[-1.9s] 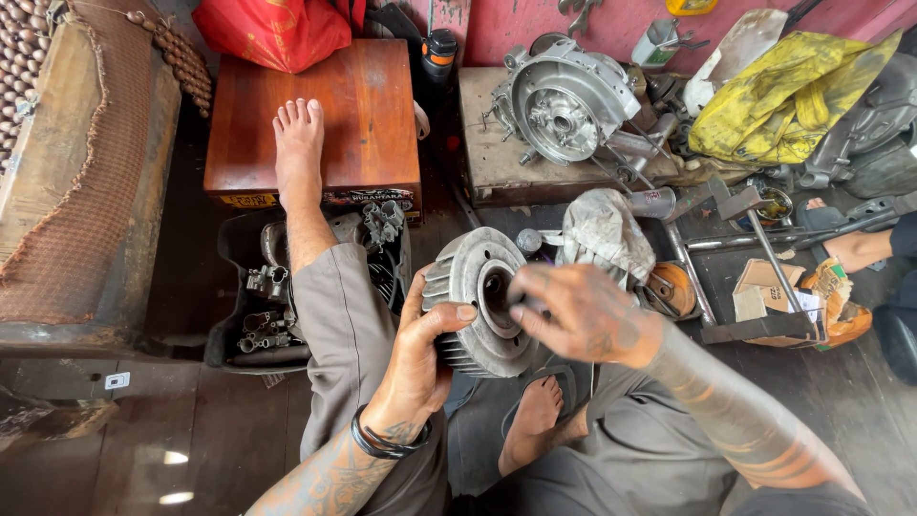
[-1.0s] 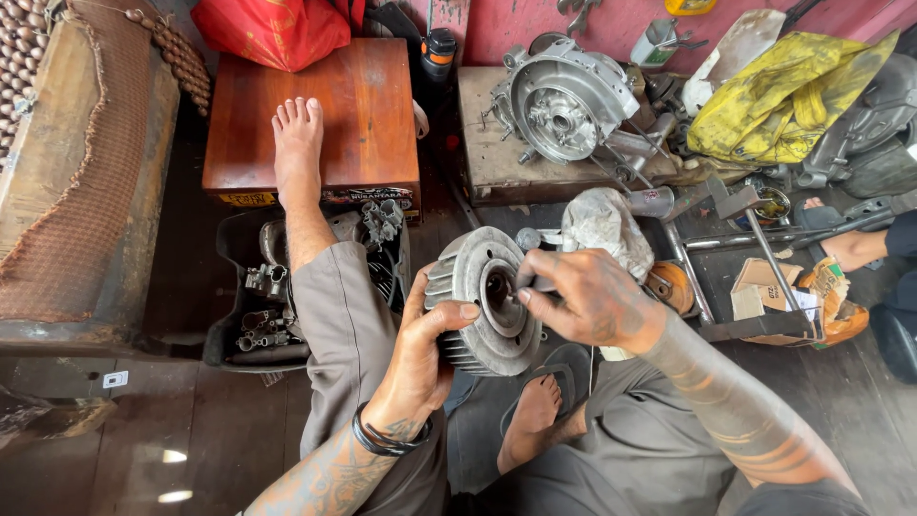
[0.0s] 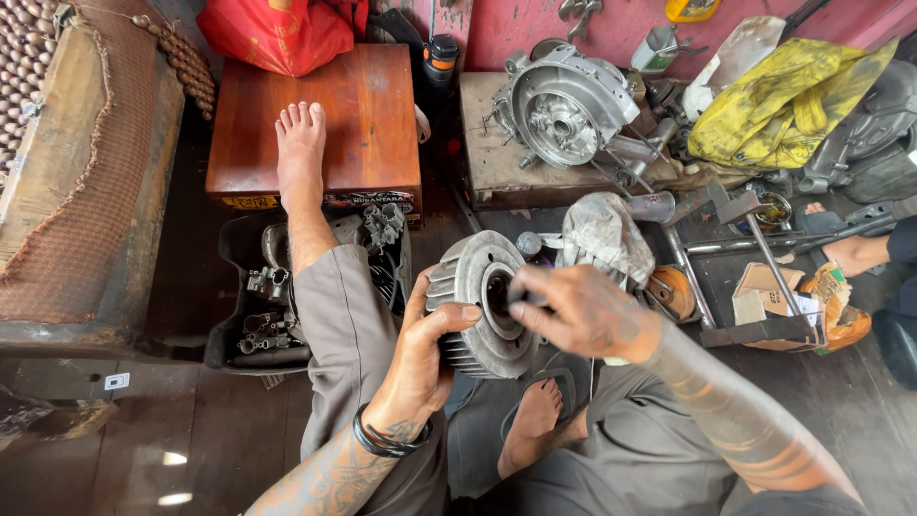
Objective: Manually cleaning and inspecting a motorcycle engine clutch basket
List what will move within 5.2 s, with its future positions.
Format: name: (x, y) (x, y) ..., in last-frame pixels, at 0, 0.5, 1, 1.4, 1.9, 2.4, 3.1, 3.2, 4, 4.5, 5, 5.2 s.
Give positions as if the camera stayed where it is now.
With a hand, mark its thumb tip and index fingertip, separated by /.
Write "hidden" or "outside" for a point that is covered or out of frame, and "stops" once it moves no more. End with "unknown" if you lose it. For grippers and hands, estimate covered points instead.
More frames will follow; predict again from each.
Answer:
small gray sandpaper piece: (524, 295) (525, 297) (524, 299) (525, 301) (524, 294) (528, 291) (530, 294) (538, 277) (535, 283) (530, 297) (526, 299) (521, 294)
right hand: (522, 307)/(515, 299) (520, 306)/(513, 301) (517, 307)/(510, 303) (519, 305)/(500, 293) (520, 305)/(506, 289) (529, 298)/(507, 280) (531, 311)/(516, 296) (540, 295)/(528, 288) (542, 297)/(529, 296) (533, 310)/(522, 307) (531, 312)/(520, 308) (528, 306)/(517, 299)

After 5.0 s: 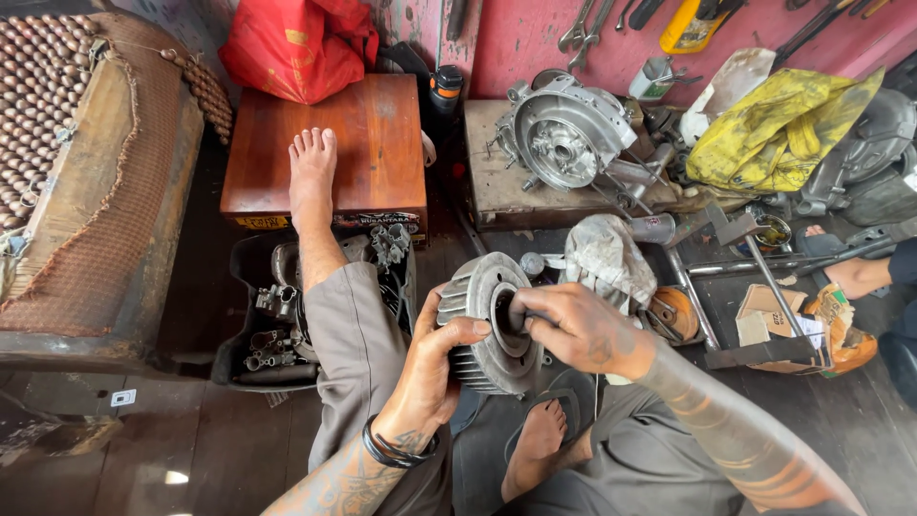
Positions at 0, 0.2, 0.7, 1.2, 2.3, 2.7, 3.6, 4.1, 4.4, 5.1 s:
left hand: (472, 333)/(474, 287) (471, 330)/(475, 286) (484, 322)/(473, 287) stops
right hand: (534, 328)/(523, 325) (531, 322)/(520, 316) (536, 318)/(506, 300) (537, 316)/(508, 307) (537, 311)/(502, 288) (539, 308)/(506, 279) (542, 303)/(522, 304) (542, 310)/(509, 306) (537, 318)/(515, 313) (537, 319)/(528, 327)

